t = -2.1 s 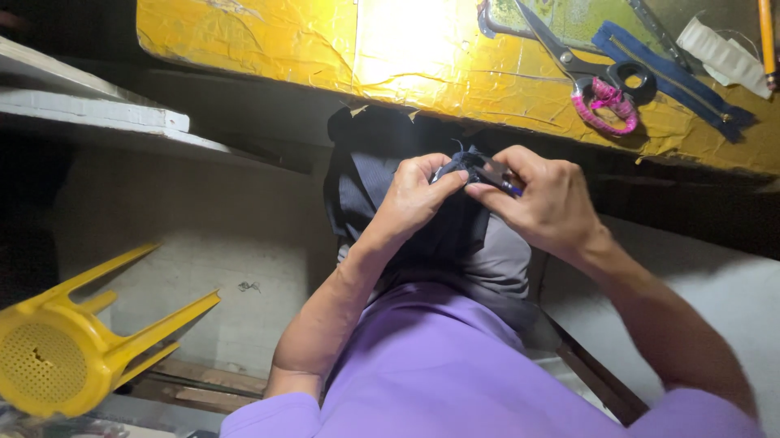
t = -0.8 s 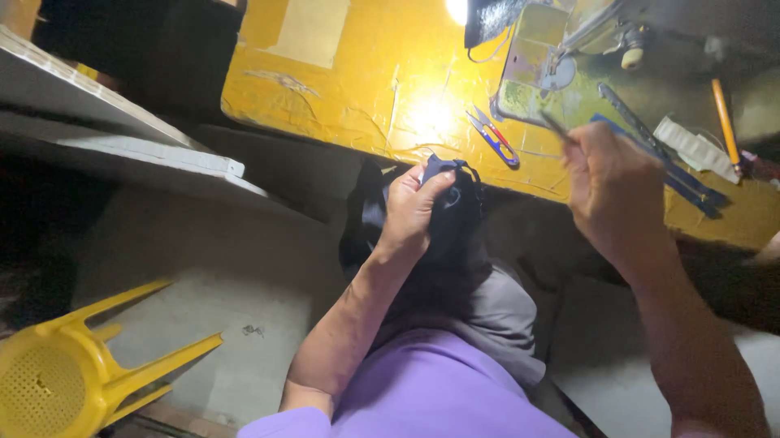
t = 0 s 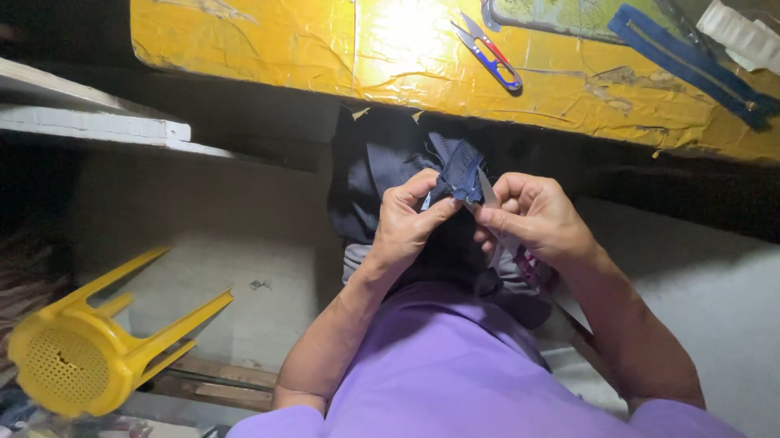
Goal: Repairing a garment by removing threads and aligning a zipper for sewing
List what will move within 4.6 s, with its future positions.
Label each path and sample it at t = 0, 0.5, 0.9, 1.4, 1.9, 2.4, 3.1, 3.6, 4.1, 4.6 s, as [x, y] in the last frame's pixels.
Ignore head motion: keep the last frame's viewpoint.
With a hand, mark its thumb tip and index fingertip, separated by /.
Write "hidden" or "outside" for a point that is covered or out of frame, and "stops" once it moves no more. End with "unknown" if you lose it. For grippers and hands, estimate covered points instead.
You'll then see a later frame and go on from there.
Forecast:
dark navy garment: [420, 183] [419, 179] [420, 181] [413, 175] [409, 173] [416, 193] [401, 191] [393, 195] [391, 197] [396, 204]
large scissors with pink-wrapped handle: [503, 234] [502, 236] [497, 238] [588, 110] [637, 87] stops
narrow blue zipper strip: hidden hidden hidden hidden hidden [525, 180] [627, 220] [584, 214] [548, 217] hidden
left hand: [464, 200]/[462, 190] [462, 201]/[458, 200] [455, 201]/[449, 201] [447, 192]/[445, 191] [448, 194]/[432, 207] [378, 211]/[373, 212] [341, 196]/[334, 208] [350, 213]/[344, 211] [374, 240]/[369, 238] [360, 240]/[361, 232]
right hand: [476, 218]/[485, 216] [475, 212]/[482, 212] [472, 213]/[480, 214] [559, 112]/[576, 118] [441, 200]/[481, 198] [576, 154]/[571, 193] [708, 171]/[696, 208] [613, 201]/[632, 238] [564, 206]/[574, 217] [421, 177]/[426, 168]

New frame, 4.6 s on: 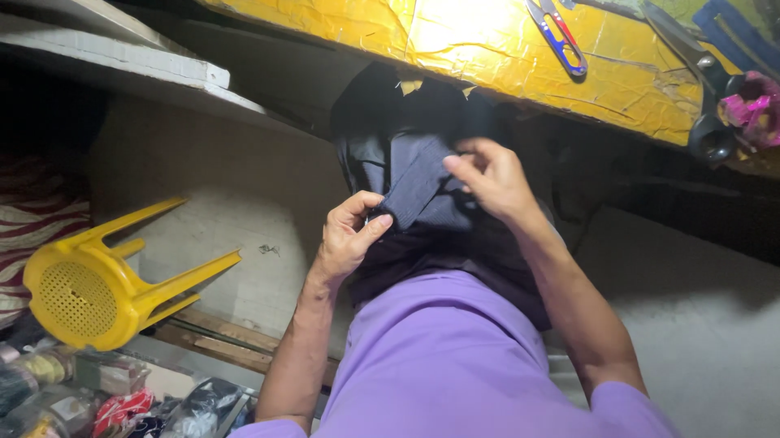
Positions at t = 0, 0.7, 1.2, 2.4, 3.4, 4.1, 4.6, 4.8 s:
dark navy garment: [427, 183] [433, 173] [439, 166] [437, 167] [441, 166] [439, 164] [455, 165] [446, 169]
left hand: [385, 214]/[387, 206] [434, 175]/[422, 165] [439, 180]/[439, 179] [432, 159]/[436, 160] [431, 150]/[436, 145] [457, 165]/[457, 159] [445, 182]/[459, 159] [465, 196]/[473, 188]
right hand: [456, 159]/[461, 151] [487, 163]/[477, 172] [501, 157]/[490, 166] [459, 176]/[460, 180] [443, 198]/[448, 204] [471, 177]/[469, 179] [474, 180]/[482, 156] [483, 194]/[477, 181]

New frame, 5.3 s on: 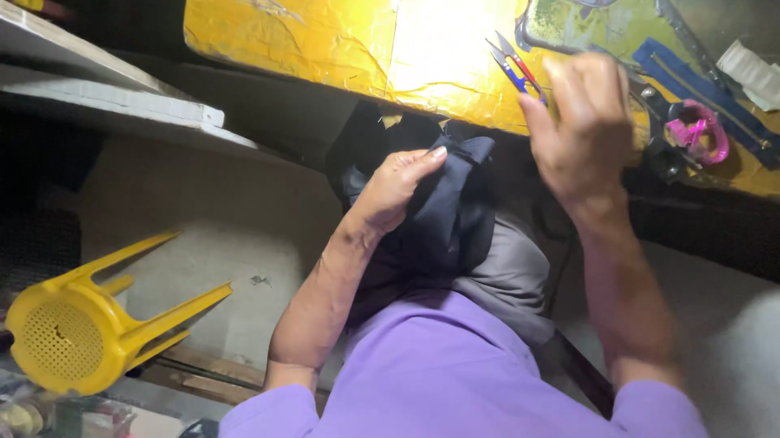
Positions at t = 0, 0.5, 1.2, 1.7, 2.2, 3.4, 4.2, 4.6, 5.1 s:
dark navy garment: [433, 201] [423, 198] [430, 204] [425, 195] [407, 223] [379, 227] [392, 230] [394, 207] [430, 206]
red and blue thread snips: [517, 69] [528, 46] [486, 163] [494, 194] [471, 241] hidden hidden [486, 178] [477, 200]
left hand: [441, 156]/[437, 169] [429, 132]/[430, 155] [445, 167]/[440, 166] [440, 218]/[439, 209] [448, 232]/[444, 219] [427, 223]/[426, 222] [423, 218]/[423, 210] [396, 191]/[393, 177] [433, 191]/[432, 182]
right hand: [519, 101]/[535, 80] [546, 65]/[544, 81] [457, 171]/[461, 162] [458, 190]/[465, 177] [445, 232]/[445, 215] [448, 203]/[446, 192] [441, 203]/[446, 195] [469, 177]/[470, 158] [472, 204]/[473, 190]

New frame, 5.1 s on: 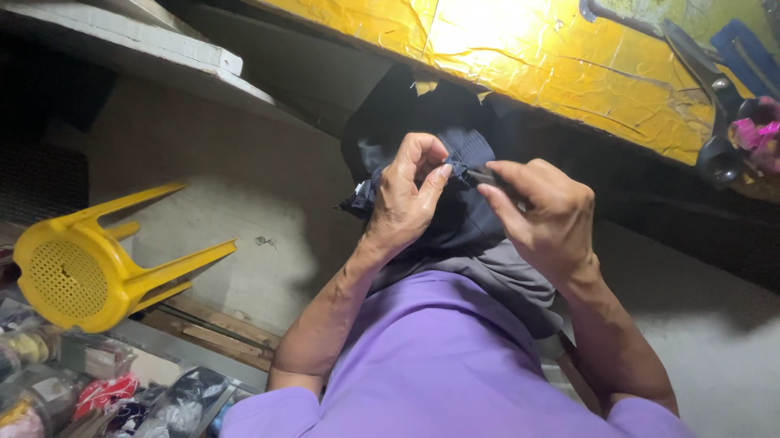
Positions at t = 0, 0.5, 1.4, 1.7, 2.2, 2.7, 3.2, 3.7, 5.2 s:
red and blue thread snips: [491, 181] [489, 191] [468, 181] [465, 181] [467, 181] [468, 184] [478, 190] [486, 191] [472, 190]
left hand: [445, 167]/[444, 156] [444, 168]/[440, 159] [445, 169]/[445, 163] [447, 169]/[445, 163] [449, 171]/[445, 161] [451, 173]/[446, 160] [445, 176]/[440, 165] [447, 175]/[440, 167] [448, 185]/[442, 186]
right hand: [485, 185]/[488, 170] [474, 193]/[479, 170] [477, 185]/[474, 178] [476, 185]/[475, 180] [480, 182]/[479, 182] [490, 189]/[481, 183] [468, 181]/[466, 170] [468, 178]/[464, 179] [483, 198]/[479, 195]

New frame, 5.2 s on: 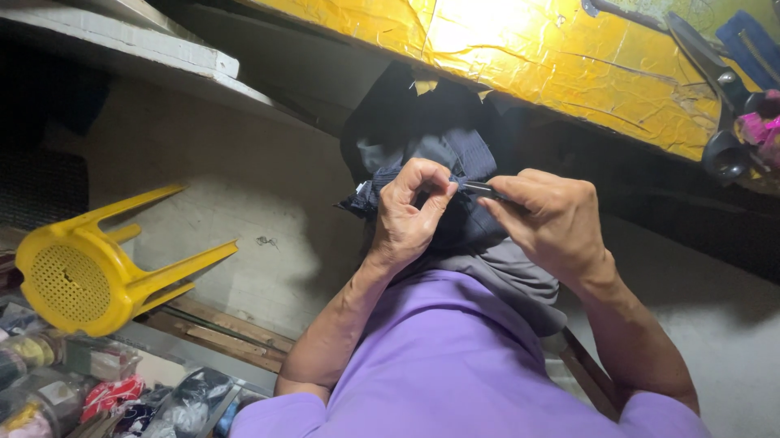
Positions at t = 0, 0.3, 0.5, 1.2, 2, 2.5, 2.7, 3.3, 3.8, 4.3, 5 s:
red and blue thread snips: [479, 189] [476, 191] [475, 192] [476, 193] [508, 179] [505, 179] [503, 189] [471, 205] [464, 206] [464, 207] [478, 196]
left hand: [453, 184]/[447, 185] [453, 185]/[446, 188] [453, 185]/[446, 188] [454, 185]/[448, 189] [450, 187]/[441, 189] [442, 195]/[434, 194] [449, 214]/[451, 204] [442, 216]/[443, 210] [439, 217]/[439, 214] [438, 218]/[439, 215] [435, 215]/[434, 219]
right hand: [490, 197]/[486, 194] [486, 200]/[485, 200] [489, 201]/[486, 201] [488, 200]/[487, 202] [493, 190]/[491, 178] [494, 182]/[483, 176] [494, 191]/[486, 177] [484, 213]/[487, 208] [480, 213]/[482, 211] [477, 208]/[480, 210] [464, 198]/[469, 203]

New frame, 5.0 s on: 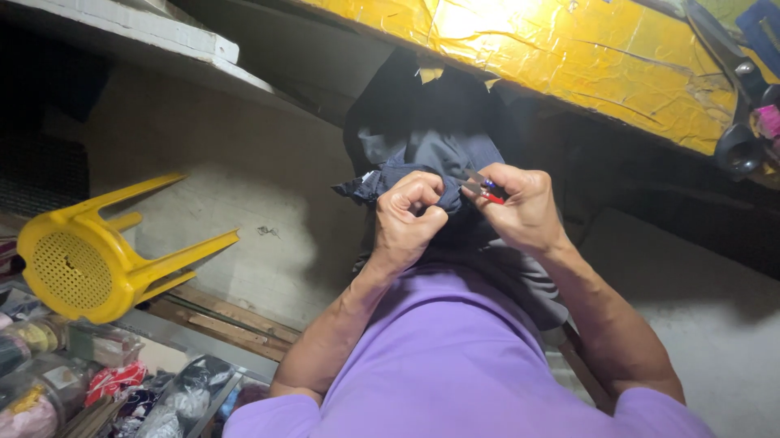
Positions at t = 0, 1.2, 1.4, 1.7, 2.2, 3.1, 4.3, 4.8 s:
red and blue thread snips: [484, 189] [473, 194] [482, 188] [494, 177] [502, 202] [468, 196] [467, 199] [469, 205]
left hand: [439, 207]/[438, 211] [438, 211]/[438, 213] [438, 211]/[439, 213] [439, 211]/[439, 219] [456, 201]/[452, 207] [450, 202]/[451, 197] [451, 205]/[450, 202] [452, 204]/[451, 207]
right hand: [469, 190]/[473, 195] [488, 202]/[487, 200] [484, 199]/[488, 192] [475, 178]/[480, 180] [475, 200]/[477, 203] [479, 208]/[483, 203] [484, 199]/[490, 205] [473, 207]/[468, 196]

